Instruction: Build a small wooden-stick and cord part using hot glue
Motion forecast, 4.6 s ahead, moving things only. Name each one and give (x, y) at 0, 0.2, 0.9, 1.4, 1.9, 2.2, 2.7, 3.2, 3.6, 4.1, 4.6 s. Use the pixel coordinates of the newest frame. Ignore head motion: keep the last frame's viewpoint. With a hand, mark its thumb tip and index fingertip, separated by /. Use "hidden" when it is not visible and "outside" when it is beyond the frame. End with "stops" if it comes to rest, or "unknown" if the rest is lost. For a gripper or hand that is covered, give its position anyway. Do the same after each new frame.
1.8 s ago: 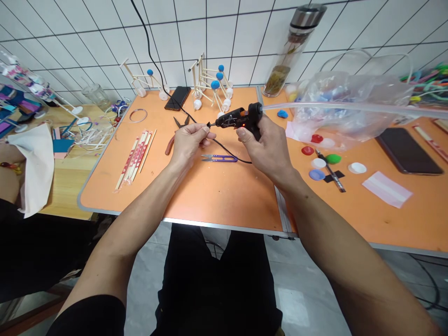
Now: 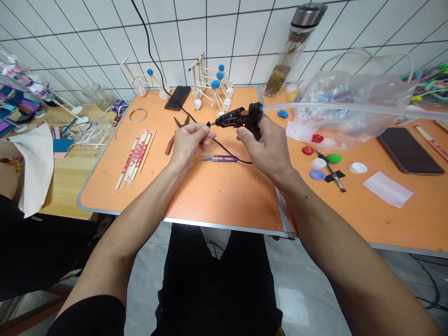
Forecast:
black hot glue gun: (242, 117) (241, 118) (241, 117) (244, 116) (239, 119) (243, 116) (241, 119) (242, 116) (245, 115) (257, 115) (257, 125)
short wooden stick with black ends: (208, 125) (208, 125) (208, 126) (208, 125) (208, 124) (207, 125) (207, 124) (206, 125) (207, 124) (207, 125) (215, 131)
left hand: (212, 123)/(209, 129) (212, 123)/(209, 129) (212, 124)/(209, 129) (212, 124)/(209, 129) (211, 124)/(209, 129) (211, 123)/(209, 128) (211, 123)/(208, 129) (211, 122)/(207, 128) (211, 122)/(207, 129) (213, 123)/(208, 129) (220, 129)/(215, 134)
right hand: (236, 128)/(236, 123) (235, 128)/(236, 123) (236, 129)/(236, 121) (236, 125)/(238, 120) (232, 127)/(235, 124) (235, 124)/(237, 120) (232, 126)/(235, 124) (234, 124)/(236, 121) (235, 123)/(237, 118) (247, 121)/(247, 120) (252, 131)/(256, 128)

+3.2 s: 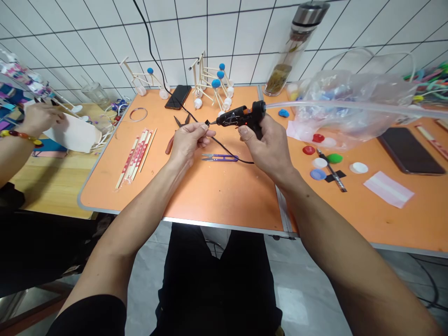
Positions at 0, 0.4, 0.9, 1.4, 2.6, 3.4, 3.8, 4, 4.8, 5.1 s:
black hot glue gun: (244, 116) (247, 115) (258, 115) (258, 124) hidden (259, 128) stops
short wooden stick with black ends: (206, 124) (207, 124) (208, 125) (216, 130) (224, 136) (218, 132) (222, 135) (223, 136) stops
left hand: (211, 122)/(207, 128) (212, 121)/(208, 128) (213, 122)/(208, 128) (221, 129)/(215, 134) (227, 136)/(222, 141) (222, 132)/(217, 136) (226, 133)/(222, 138) (228, 134)/(222, 139) (231, 136)/(223, 143) (229, 137)/(224, 144)
right hand: (235, 123)/(237, 121) (235, 123)/(238, 118) (248, 120)/(248, 120) (252, 131)/(257, 127) (227, 136)/(230, 136) (230, 148)/(239, 155) (229, 141)/(228, 137) (225, 142)/(226, 138) stops

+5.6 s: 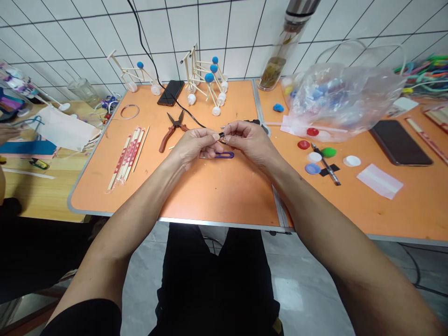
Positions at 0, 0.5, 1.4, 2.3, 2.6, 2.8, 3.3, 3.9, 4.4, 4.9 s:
right hand: (220, 141)/(223, 136) (220, 142)/(224, 136) (219, 143)/(226, 137) (222, 143)/(225, 141) (223, 140)/(226, 136) (222, 139)/(222, 135) (221, 139)/(224, 138) (224, 142)/(225, 142) (228, 129)/(230, 129) (225, 124)/(235, 135)

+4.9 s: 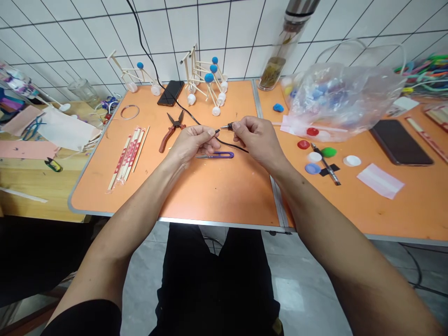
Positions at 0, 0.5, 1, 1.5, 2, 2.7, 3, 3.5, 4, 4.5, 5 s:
left hand: (222, 126)/(216, 136) (233, 128)/(221, 139) (229, 125)/(220, 137) (221, 118)/(213, 128) (223, 123)/(217, 130) (224, 120)/(216, 131) (222, 116)/(216, 129) (227, 121)/(215, 133) (221, 113)/(216, 132) (220, 115)/(216, 128) (220, 120)/(214, 128)
right hand: (226, 124)/(235, 135) (220, 123)/(231, 128) (215, 132)/(227, 130) (215, 132)/(226, 132) (210, 137)/(226, 132) (209, 141)/(226, 132) (211, 141)/(228, 131) stops

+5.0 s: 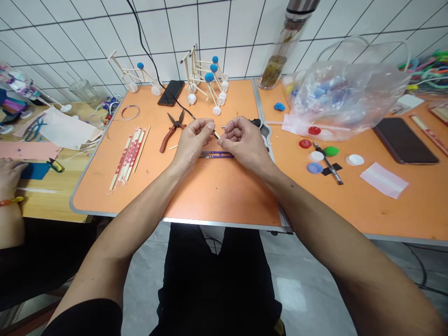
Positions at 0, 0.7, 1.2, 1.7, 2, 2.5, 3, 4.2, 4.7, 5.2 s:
short wooden stick with black ends: (216, 136) (218, 138) (211, 146) (208, 148) stops
left hand: (221, 120)/(214, 127) (214, 138)/(213, 140) (205, 143)/(206, 145) (210, 131)/(211, 132) (225, 132)/(219, 134) (215, 133)/(213, 139) (201, 114)/(194, 126) (207, 118)/(200, 128) (223, 130)/(217, 129) (210, 139)/(211, 143)
right hand: (215, 141)/(226, 133) (220, 139)/(225, 131) (236, 133)/(234, 127) (229, 137)/(226, 130) (220, 138)/(220, 129) (216, 146)/(210, 132) (228, 130)/(219, 122) (243, 121)/(242, 117) (223, 130)/(226, 129) (219, 145)/(210, 139)

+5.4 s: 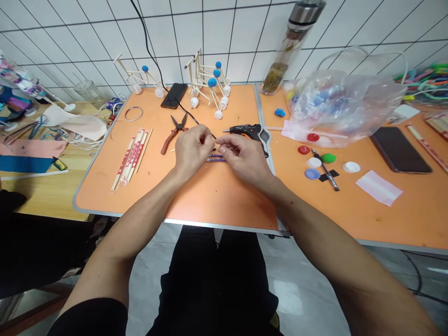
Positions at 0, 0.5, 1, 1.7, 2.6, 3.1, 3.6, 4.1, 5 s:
plain wooden stick: (173, 150) (173, 150) (173, 150) (188, 143) (249, 133) (241, 138) (232, 142) (232, 140) (238, 146)
red-handled pliers: (177, 131) (177, 131) (177, 131) (177, 131) (185, 125) (180, 126) (177, 135) stops
left hand: (208, 139)/(208, 143) (232, 130)/(215, 149) (240, 141)/(226, 155) (179, 146)/(182, 150) (197, 127)/(185, 121) (180, 138)/(176, 124) unknown
right hand: (220, 148)/(215, 147) (225, 135)/(237, 152) (223, 134)/(231, 145) (228, 141)/(228, 141) (237, 116)/(240, 134) (231, 123)/(234, 137) (218, 140)/(226, 141) (224, 129)/(233, 139) (227, 128)/(231, 141)

